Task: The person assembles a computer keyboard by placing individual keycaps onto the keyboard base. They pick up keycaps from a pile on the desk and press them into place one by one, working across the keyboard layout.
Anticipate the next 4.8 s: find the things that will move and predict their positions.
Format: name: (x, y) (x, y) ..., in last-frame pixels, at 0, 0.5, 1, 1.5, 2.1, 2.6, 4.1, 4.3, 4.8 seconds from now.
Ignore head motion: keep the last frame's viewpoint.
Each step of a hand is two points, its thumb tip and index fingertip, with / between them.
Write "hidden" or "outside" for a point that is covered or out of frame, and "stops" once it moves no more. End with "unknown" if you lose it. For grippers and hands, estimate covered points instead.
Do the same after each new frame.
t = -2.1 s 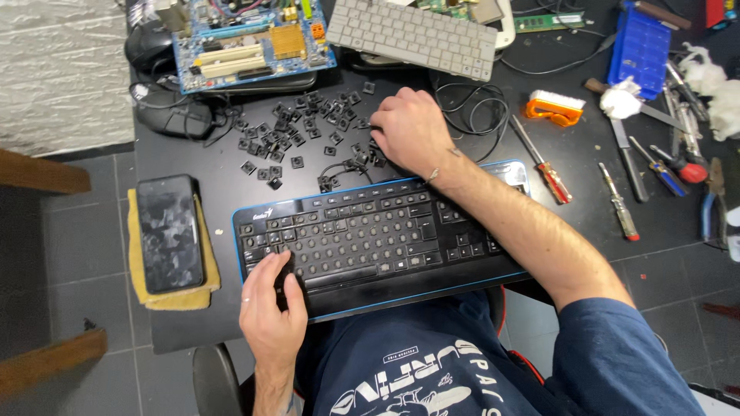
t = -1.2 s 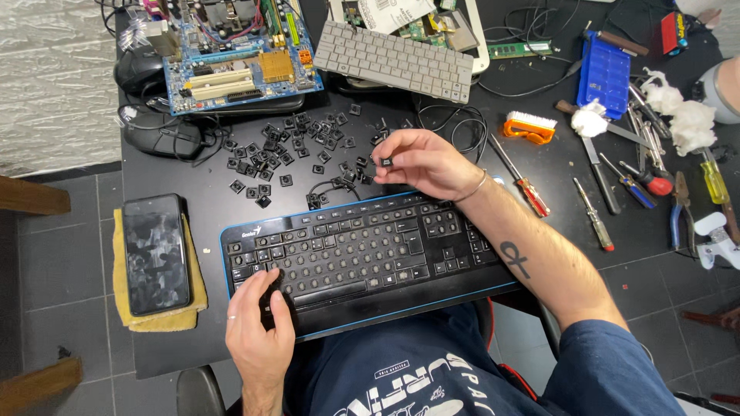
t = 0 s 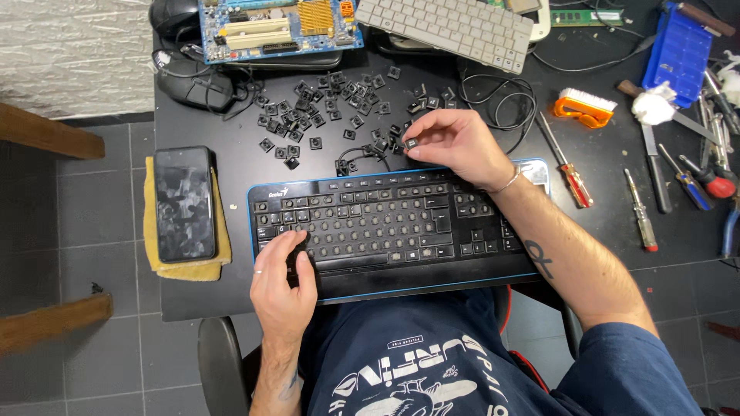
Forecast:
black keycap: hidden hidden hidden hidden hidden (385, 123) (401, 145) stops
right hand: (409, 155)/(408, 140) (415, 142)/(413, 136) (416, 141)/(414, 138) (367, 149)/(366, 150) (373, 132)/(360, 129) (393, 122)/(382, 113) (423, 134)/(419, 129) (395, 128)/(391, 125) (359, 127)/(358, 122)

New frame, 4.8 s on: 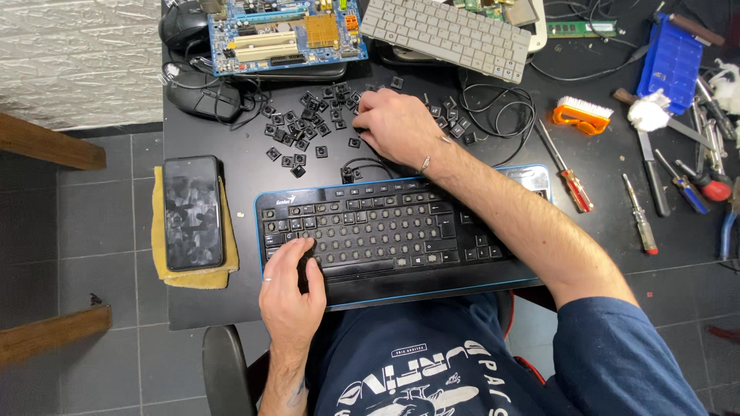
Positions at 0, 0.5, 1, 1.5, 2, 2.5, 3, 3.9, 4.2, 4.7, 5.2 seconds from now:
black keycap: hidden (374, 127) (372, 153) (370, 166) (374, 241) (367, 266) (364, 267) stops
left hand: (307, 259)/(307, 242) (306, 259)/(306, 242) (296, 260)/(289, 241) (285, 264)/(271, 242) (290, 261)/(291, 248) (292, 261)/(289, 248) (294, 269)/(297, 255) (265, 285)/(251, 264) (263, 287)/(246, 268) (283, 280)/(262, 263) (294, 279)/(267, 256)
right hand: (363, 135)/(363, 130) (379, 125)/(366, 129) (376, 149)/(364, 158) (378, 170)/(367, 156) (378, 247)/(368, 233) (370, 269)/(362, 260) (366, 270)/(361, 263) stops

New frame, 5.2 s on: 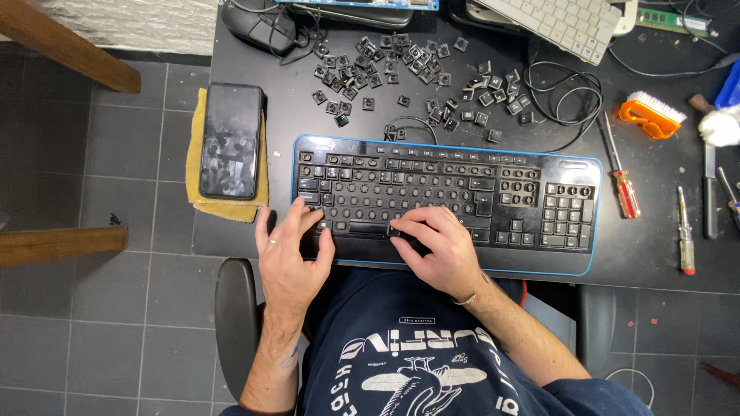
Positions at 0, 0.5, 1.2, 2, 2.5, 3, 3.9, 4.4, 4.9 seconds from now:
black keycap: (394, 231) (394, 230) (393, 231) (395, 226) (377, 218) (373, 216) stops
left hand: (325, 227)/(305, 199) (336, 230)/(325, 205) (352, 232)/(346, 215) (369, 235)/(363, 215) (375, 220)/(376, 201) (370, 217)/(370, 201) (369, 217)/(367, 212) (368, 217)/(366, 213) (336, 212)/(337, 209)
right hand: (394, 233)/(392, 225) (395, 234)/(391, 224) (394, 234)/(392, 224) (394, 231)/(392, 223) (386, 221)/(380, 212) (386, 220)/(374, 212) (379, 218)/(372, 216) (381, 218)/(375, 213) (368, 134)/(363, 122)

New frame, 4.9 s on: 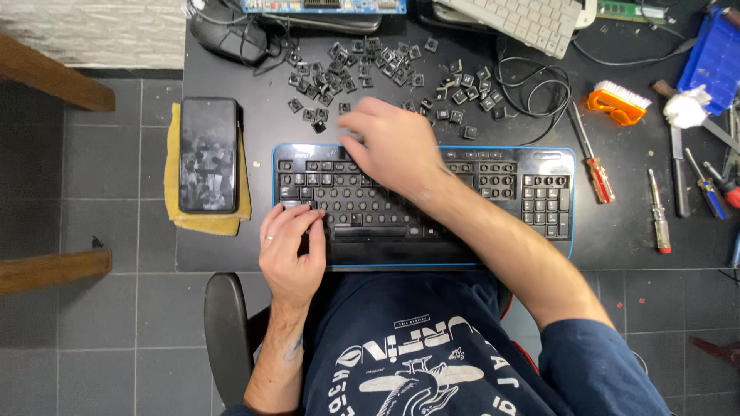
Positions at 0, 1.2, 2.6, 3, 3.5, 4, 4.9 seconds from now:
black keycap: (318, 126) hidden (366, 199) (362, 197) (340, 193) (343, 195) hidden
left hand: (319, 217)/(320, 214) (304, 219)/(309, 213) (338, 211)/(321, 193) (344, 212)/(334, 193) (330, 212)/(331, 190) (322, 217)/(339, 197) (343, 220)/(342, 194)
right hand: (345, 138)/(339, 126) (334, 117)/(326, 102) (368, 205)/(364, 191) (365, 201)/(361, 194) (346, 196)/(342, 195) (348, 195)/(342, 197) (338, 243)/(343, 192)

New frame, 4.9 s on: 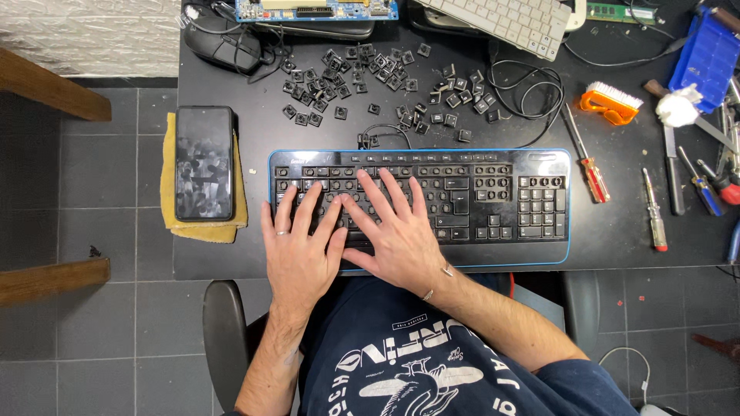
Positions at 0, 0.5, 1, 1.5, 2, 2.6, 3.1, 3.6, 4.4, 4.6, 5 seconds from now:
black keycap: hidden hidden hidden hidden hidden (423, 122) (427, 132) (405, 229) (399, 232) (399, 230) (384, 228)
left hand: (342, 225)/(341, 199) (348, 226)/(342, 200) (320, 224)/(307, 206) (320, 224)/(311, 224) (315, 223)/(304, 208) (316, 224)/(305, 207) (321, 224)/(307, 207) (350, 231)/(351, 219) (370, 235)/(372, 225) (374, 238)/(371, 224) (368, 229)/(367, 211)
right hand: (338, 248)/(342, 197) (339, 249)/(342, 200) (388, 227)/(390, 211) (441, 135)/(437, 126) (421, 128)/(417, 116) (424, 127)/(418, 115) (428, 139)/(423, 127) (402, 234)/(399, 220) (398, 233)/(401, 236) (398, 231)/(401, 234) (388, 225)/(387, 228)

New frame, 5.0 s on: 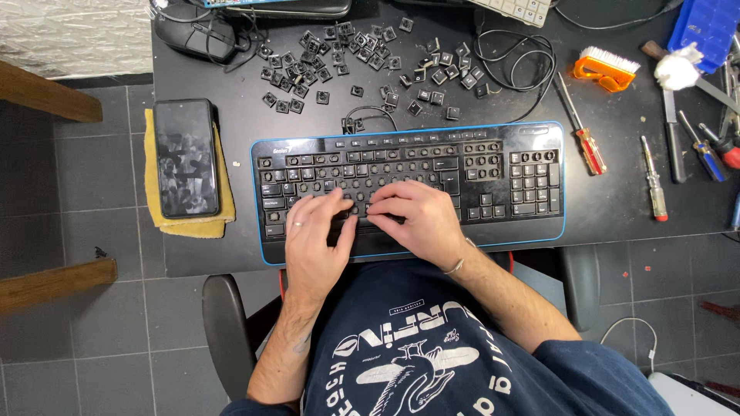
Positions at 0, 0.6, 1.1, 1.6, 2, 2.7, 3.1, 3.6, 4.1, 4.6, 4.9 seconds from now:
black keycap: hidden hidden hidden hidden hidden hidden hidden hidden (419, 76) (375, 127) (351, 152)
left hand: (353, 214)/(350, 195) (364, 213)/(347, 179) (363, 211)/(351, 180) (367, 214)/(348, 182) (364, 212)/(350, 184) (362, 208)/(357, 191) (359, 208)/(355, 192) (358, 211)/(350, 195) (352, 212)/(345, 196) (343, 221)/(343, 219) (297, 220)/(297, 217)
right hand: (373, 208)/(372, 211) (372, 211)/(370, 214) (371, 209)/(369, 213) (372, 209)/(368, 209) (371, 210)/(369, 211) (374, 215)/(370, 214) (407, 176)/(402, 170) (437, 69)/(428, 60) (423, 79)/(417, 72) (379, 125)/(368, 124) (354, 158)/(342, 149)

